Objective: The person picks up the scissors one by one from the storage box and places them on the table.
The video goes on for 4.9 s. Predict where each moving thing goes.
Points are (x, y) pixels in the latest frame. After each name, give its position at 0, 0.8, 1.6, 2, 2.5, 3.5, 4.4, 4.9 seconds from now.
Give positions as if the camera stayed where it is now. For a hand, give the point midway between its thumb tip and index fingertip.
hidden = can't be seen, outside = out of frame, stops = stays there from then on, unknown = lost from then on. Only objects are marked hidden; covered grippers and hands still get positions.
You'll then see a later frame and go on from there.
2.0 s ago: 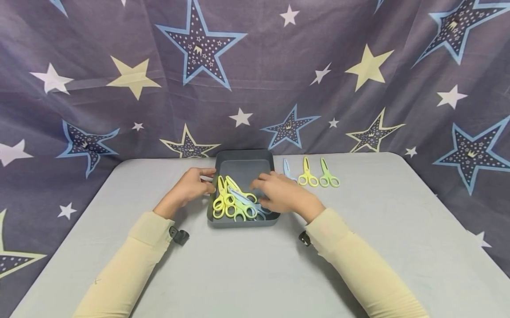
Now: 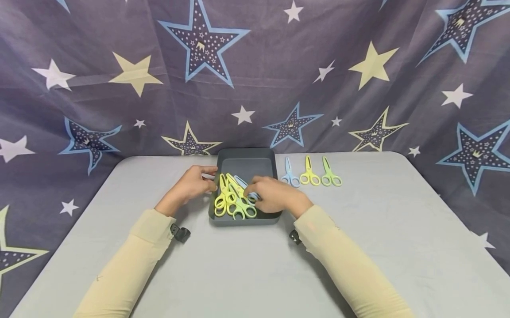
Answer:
light blue scissors: (249, 190) (247, 188) (248, 184) (246, 184) (246, 182) (251, 167) (302, 161) (331, 159)
right hand: (245, 198) (242, 203) (240, 205) (239, 205) (239, 205) (243, 192) (291, 177) (316, 177)

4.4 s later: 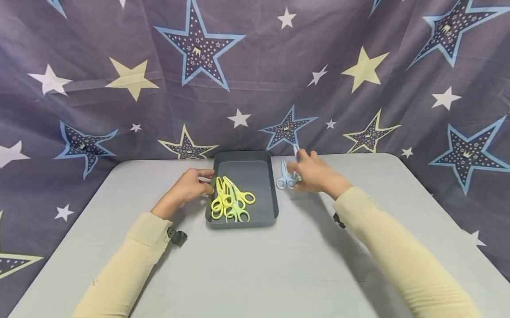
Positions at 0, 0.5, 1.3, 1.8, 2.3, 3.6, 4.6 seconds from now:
light blue scissors: (298, 163) (326, 160) (344, 171) (343, 173) stops
right hand: (287, 179) (312, 179) (331, 183) (331, 184) (330, 181) (274, 173) (234, 202)

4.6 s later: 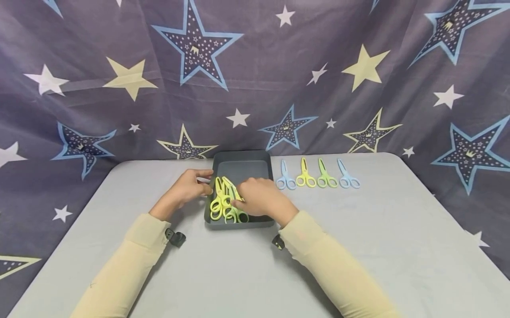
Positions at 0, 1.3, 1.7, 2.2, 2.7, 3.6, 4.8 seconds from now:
light green scissors: (235, 210) (235, 202) (235, 203) (235, 200) (239, 192) (244, 179) (280, 168)
right hand: (233, 203) (237, 206) (231, 204) (236, 203) (236, 199) (241, 189) (275, 175)

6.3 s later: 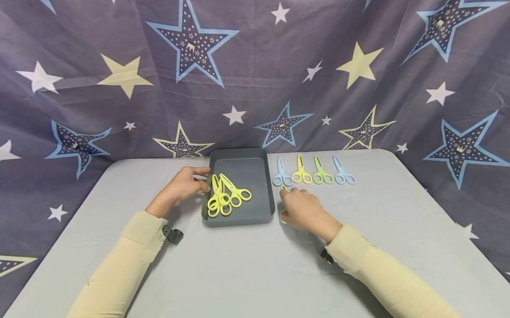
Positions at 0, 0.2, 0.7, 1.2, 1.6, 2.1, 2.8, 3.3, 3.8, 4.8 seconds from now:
right hand: (279, 208) (278, 207) (278, 206) (273, 192) (255, 186) (238, 188) (228, 189) (228, 193) (227, 197) (224, 196)

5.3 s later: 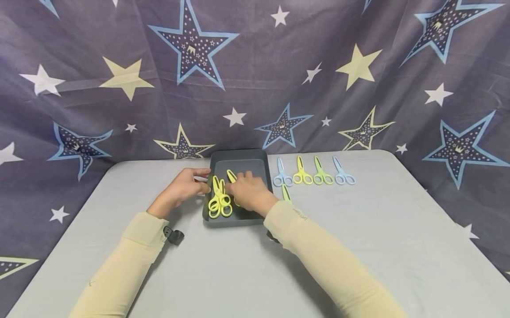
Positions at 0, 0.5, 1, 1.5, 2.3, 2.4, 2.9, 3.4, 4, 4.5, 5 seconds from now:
yellow scissors: (237, 185) (241, 181) (258, 174) (283, 174) (311, 191) (312, 194) (309, 199) (310, 201) (310, 202) stops
right hand: (226, 192) (230, 191) (248, 185) (273, 185) (298, 201) (299, 203) (298, 208) (302, 210) (298, 201) (270, 188) (238, 189)

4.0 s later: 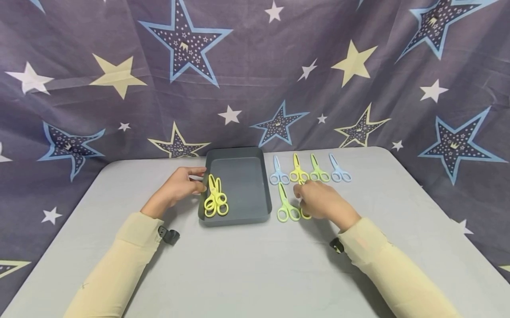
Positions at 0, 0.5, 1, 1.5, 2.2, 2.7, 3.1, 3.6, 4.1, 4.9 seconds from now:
yellow scissors: (214, 193) (214, 193) (214, 193) (214, 193) (216, 194) (228, 189) (232, 189) (229, 189) (229, 190) (233, 190)
right hand: (294, 200) (266, 186) (234, 188) (218, 193) (222, 197) (234, 192) (236, 189) (222, 190) (224, 196) (222, 196)

